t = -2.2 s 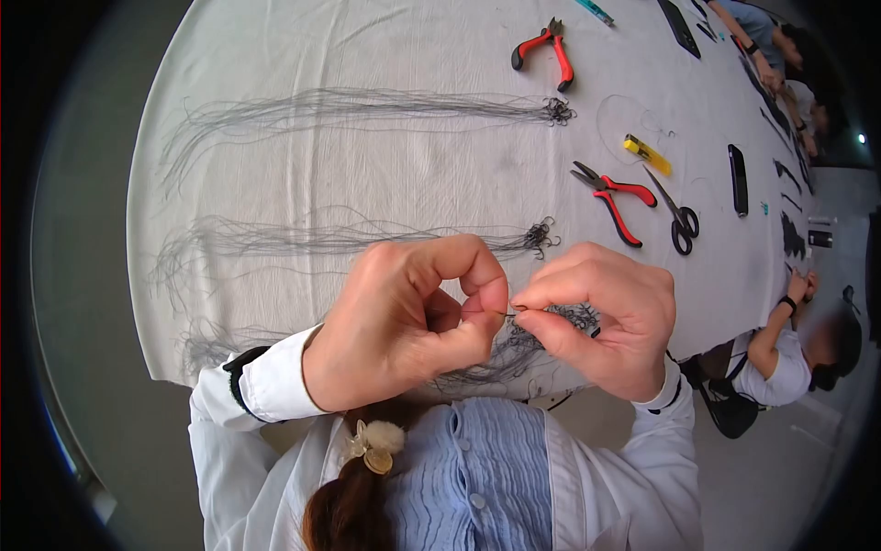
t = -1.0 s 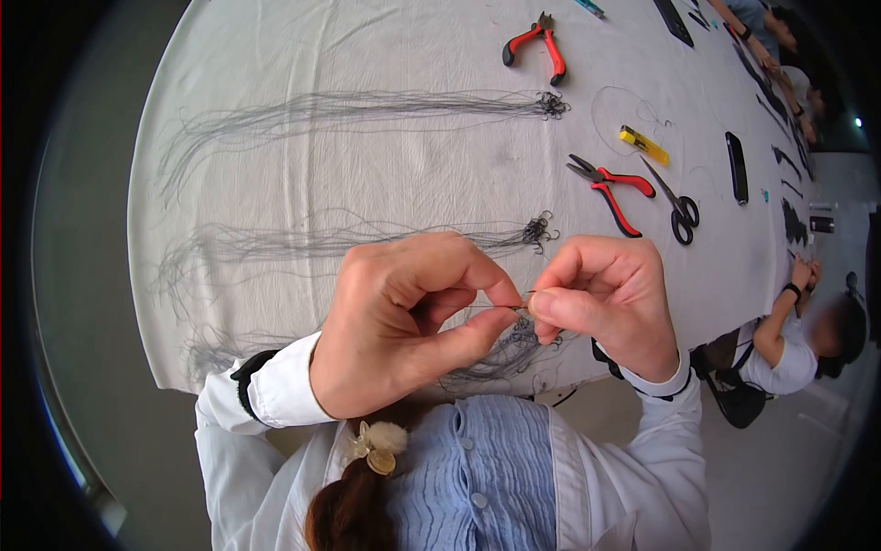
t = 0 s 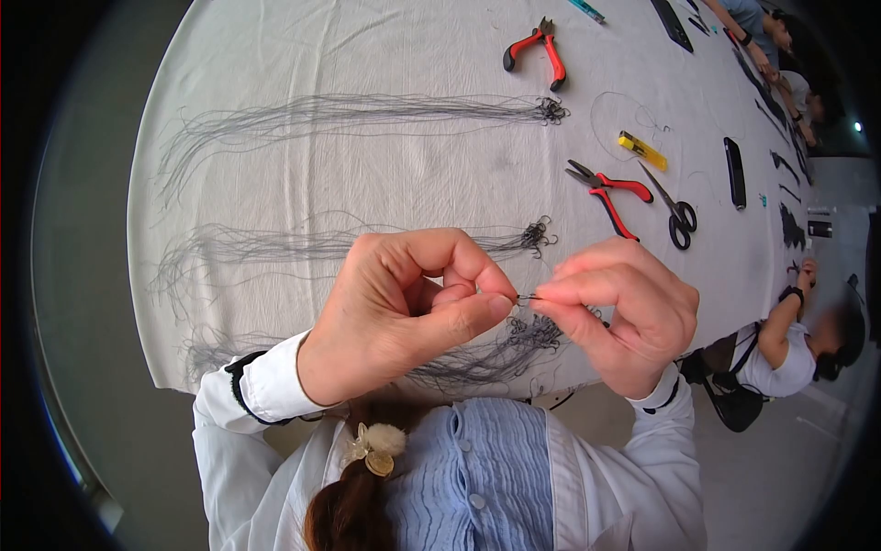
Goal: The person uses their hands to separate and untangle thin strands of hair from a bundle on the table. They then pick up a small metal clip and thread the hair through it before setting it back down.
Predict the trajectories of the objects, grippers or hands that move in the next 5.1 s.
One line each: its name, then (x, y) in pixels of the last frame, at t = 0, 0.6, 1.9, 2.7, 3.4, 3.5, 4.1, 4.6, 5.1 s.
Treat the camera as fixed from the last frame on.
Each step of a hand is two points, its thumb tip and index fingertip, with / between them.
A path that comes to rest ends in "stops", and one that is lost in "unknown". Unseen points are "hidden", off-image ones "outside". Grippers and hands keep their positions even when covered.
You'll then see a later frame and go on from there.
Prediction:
small metal hook with thin gray line: (524, 296) (521, 304) (501, 329) (516, 319) (502, 327) (501, 327) (510, 345) (518, 323) (519, 329)
left hand: (496, 314)/(498, 302) (483, 318)/(492, 298) (481, 333)/(485, 323) (487, 325)/(500, 320) (485, 334)/(479, 329) (484, 340)/(475, 330) (473, 332)/(484, 335) (487, 337)/(485, 327) (490, 350)/(484, 339)
right hand: (539, 298)/(558, 290) (535, 310)/(547, 305) (531, 328)/(531, 319) (540, 322)/(547, 310) (527, 326)/(520, 329) (521, 333)/(530, 327) (525, 345)/(513, 343) (532, 331)/(529, 322) (542, 329)/(553, 322)

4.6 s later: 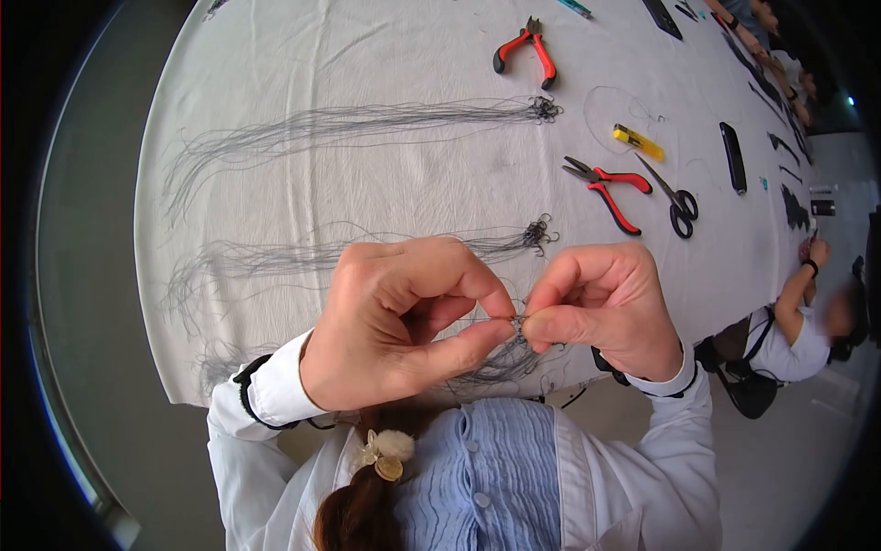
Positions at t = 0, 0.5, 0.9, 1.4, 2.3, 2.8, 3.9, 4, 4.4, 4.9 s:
small metal hook with thin gray line: (519, 318) (520, 324) (544, 351) (529, 368) (530, 369) (573, 328) (555, 90) (557, 113) hidden hidden
left hand: (490, 334)/(487, 323) (493, 345)/(486, 335) (460, 379)/(447, 365) (509, 395)/(492, 378) (492, 379)/(501, 370) (342, 430)/(316, 413) (169, 164)/(172, 151) (156, 172)/(157, 152) (355, 334)/(355, 303) (444, 404)/(482, 366)
right hand: (533, 325)/(530, 317) (544, 323)/(553, 315) (563, 346)/(573, 341) (557, 357)/(566, 360) (545, 383)/(545, 373) (594, 308)/(609, 308) (581, 100)/(571, 89) (594, 120)/(578, 107) (558, 280)/(572, 269) (571, 298)/(584, 296)

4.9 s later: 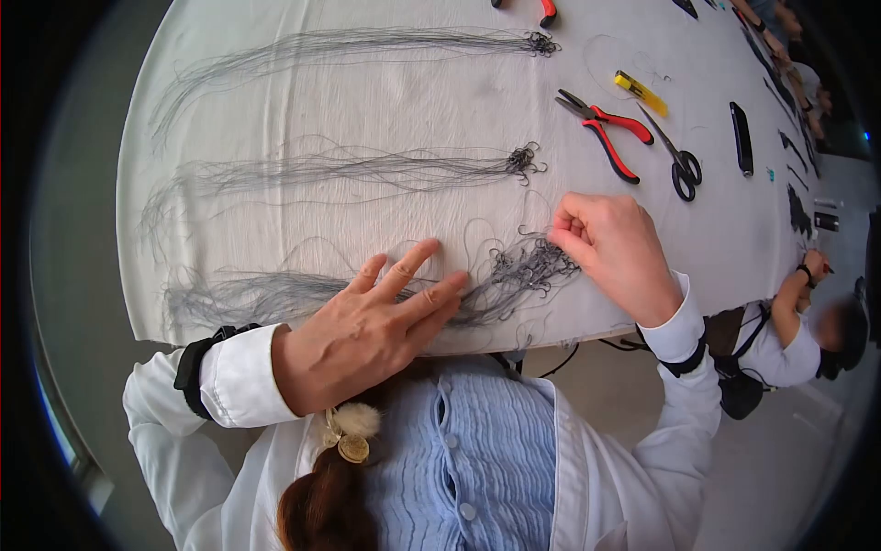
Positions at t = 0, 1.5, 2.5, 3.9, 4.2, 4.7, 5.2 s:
small metal hook with thin gray line: hidden (551, 223) (577, 320) (485, 210) (502, 176) (489, 130) (469, 136)
left hand: (403, 343)/(450, 301) (399, 353)/(426, 335) (583, 361)/(587, 321) (326, 325)/(289, 153) (485, 224)/(468, 178) (451, 140)/(461, 129) (432, 146)/(436, 135)
right hand: (559, 233)/(574, 234) (562, 228)/(575, 223) (594, 313)/(597, 305) (510, 213)/(519, 185) (538, 172)/(574, 131) (517, 146)/(518, 102) (499, 143)/(497, 104)

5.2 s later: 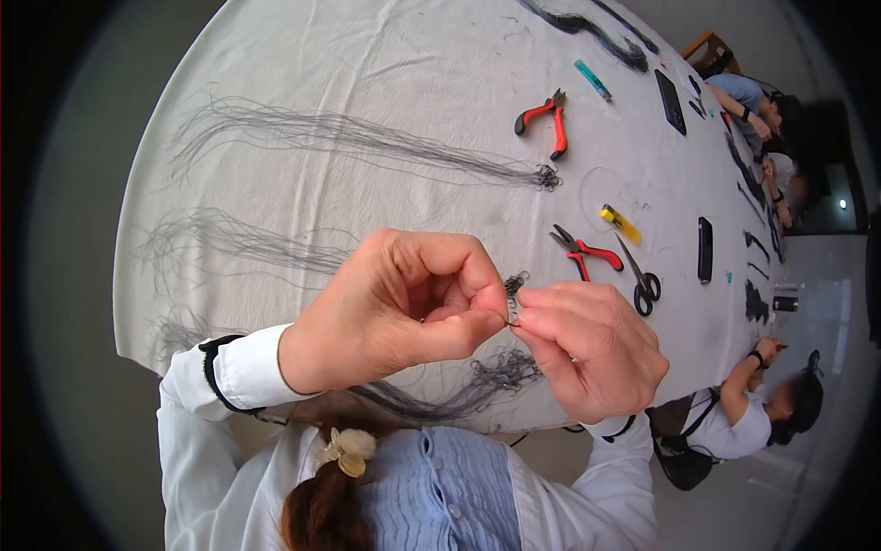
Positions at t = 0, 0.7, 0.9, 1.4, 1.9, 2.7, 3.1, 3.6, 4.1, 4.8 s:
small metal hook with thin gray line: (511, 324) (513, 318) (512, 320) (504, 327) (500, 338) (508, 322) (511, 329) (501, 320) (520, 328) (514, 329)
left hand: (489, 331)/(492, 323) (489, 330)/(486, 316) (493, 328)/(486, 316) (475, 336)/(469, 325) (466, 329)/(480, 324) (490, 329)/(483, 317) (497, 327)/(487, 323) (480, 319)/(480, 303) (493, 324)/(509, 294) (486, 324)/(502, 310)
right hand: (523, 319)/(534, 308) (528, 321)/(534, 312) (524, 324)/(533, 310) (523, 333)/(532, 324) (509, 341)/(504, 334) (524, 326)/(528, 319) (522, 335)/(532, 322) (509, 329)/(521, 322) (536, 334)/(534, 334) unknown

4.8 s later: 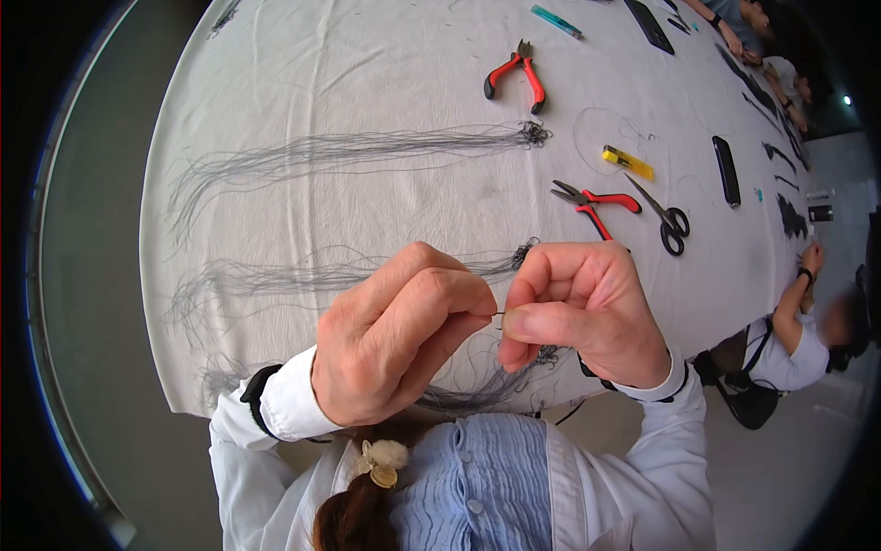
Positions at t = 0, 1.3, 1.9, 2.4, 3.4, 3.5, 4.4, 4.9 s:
small metal hook with thin gray line: (498, 314) (492, 312) (491, 326) (506, 321) (494, 325) (492, 323) (500, 334) (490, 333)
left hand: (470, 314)/(476, 298) (471, 291)/(482, 312) (466, 332)/(461, 325) (485, 332)/(479, 307) (472, 331)/(464, 320) (475, 331)/(465, 321) (473, 340)/(474, 325) (463, 338)/(459, 330)

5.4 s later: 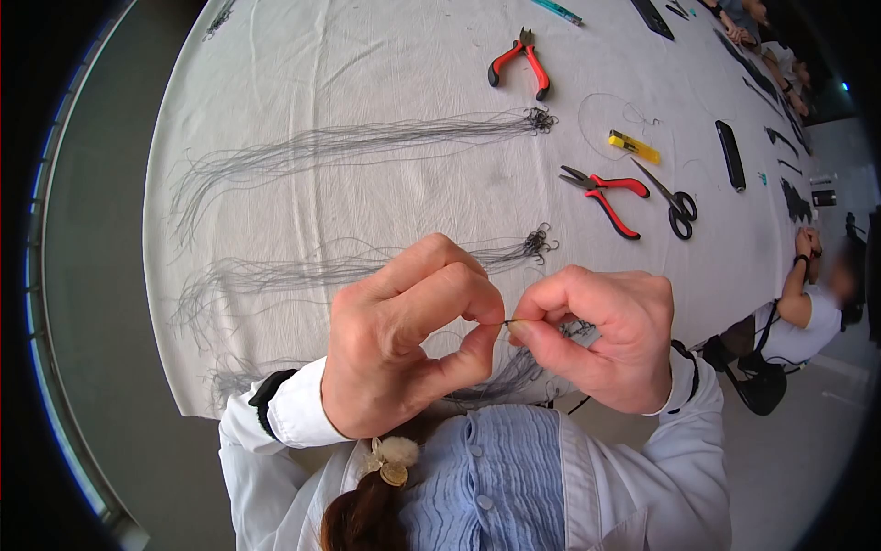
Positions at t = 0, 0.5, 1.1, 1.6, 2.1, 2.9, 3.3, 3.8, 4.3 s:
left hand: (477, 331)/(479, 321) (478, 330)/(469, 319) (477, 322)/(479, 311) (480, 327)/(473, 322) (480, 331)/(472, 330) (489, 323)/(485, 317) (486, 328)/(481, 321) (490, 352)/(484, 325) (493, 359)/(489, 334)
right hand: (525, 325)/(538, 320) (538, 315)/(536, 301) (526, 317)/(536, 313) (532, 322)/(531, 314) (533, 311)/(537, 314) (534, 315)/(521, 327) (535, 319)/(523, 328) (542, 322)/(551, 319) (534, 333)/(548, 332)

